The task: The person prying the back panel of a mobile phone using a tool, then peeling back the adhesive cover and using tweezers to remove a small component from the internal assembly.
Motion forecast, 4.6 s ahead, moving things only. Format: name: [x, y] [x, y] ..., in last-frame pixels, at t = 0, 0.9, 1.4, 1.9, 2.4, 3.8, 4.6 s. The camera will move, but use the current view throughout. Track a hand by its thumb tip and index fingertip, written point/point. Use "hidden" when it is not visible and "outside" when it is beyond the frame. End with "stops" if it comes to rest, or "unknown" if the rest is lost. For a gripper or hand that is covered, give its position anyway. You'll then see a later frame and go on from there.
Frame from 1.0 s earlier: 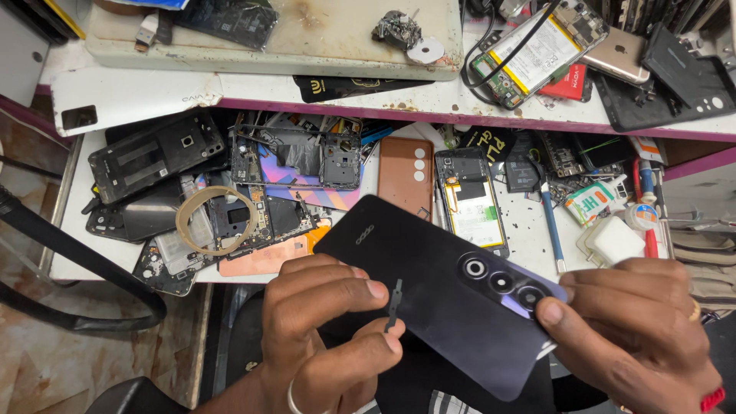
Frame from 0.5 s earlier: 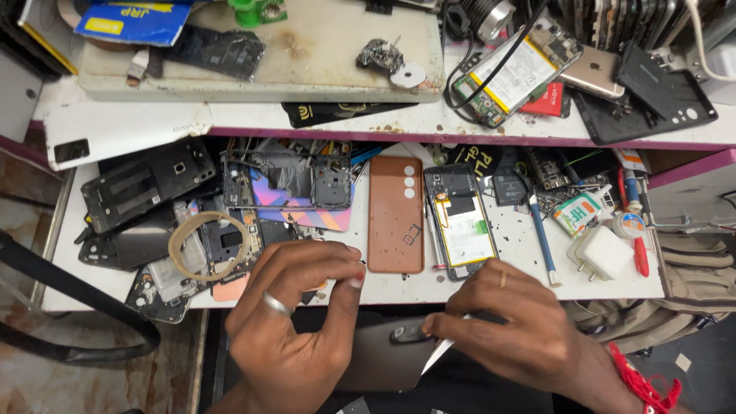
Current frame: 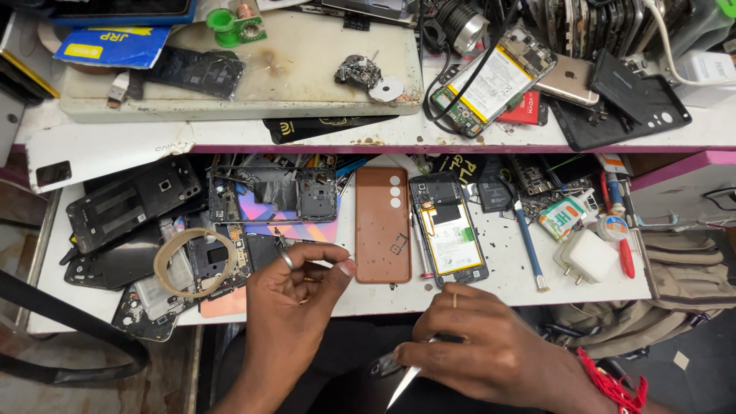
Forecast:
dark phone back panel: [374, 382] hidden hidden hidden [320, 381] [371, 355] [366, 339]
small black plastic component: [351, 260] [347, 270] [357, 261] [369, 251] [381, 241] stops
metal tweezers: [407, 381] [391, 381] [368, 388] [363, 390] hidden [423, 285] [404, 261]
left hand: [352, 266]/[349, 258] [343, 291]/[338, 274] [381, 218]/[379, 219] [333, 244]/[337, 246] [305, 289]/[369, 319] [367, 268]/[429, 330] [392, 292]/[403, 282]
right hand: [411, 369]/[400, 353] outside/[363, 402] outside outside [379, 341]/[371, 335] [430, 304]/[429, 279] [432, 281]/[421, 261]

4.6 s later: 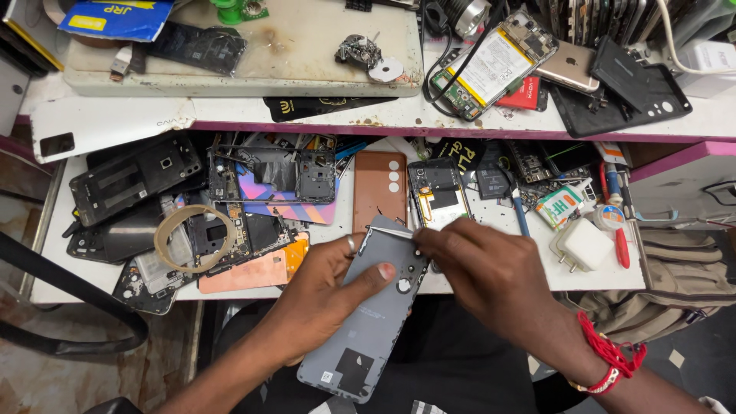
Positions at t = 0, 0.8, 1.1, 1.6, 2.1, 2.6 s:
dark phone back panel: [363, 313] [363, 310] [360, 311] [366, 313] [369, 320] [350, 299]
metal tweezers: [403, 235] [402, 235] [404, 242] [405, 235] [413, 250] [398, 220]
left hand: [391, 266]/[402, 257] [377, 247]/[391, 251] [377, 250]/[391, 253] [381, 253]/[396, 251] [387, 267]/[390, 249] [357, 232]/[355, 220]
right hand: [431, 255]/[420, 235] [429, 251]/[421, 232] [431, 246]/[428, 232] [431, 244]/[434, 238] [429, 235]/[424, 242] [444, 240]/[426, 220]

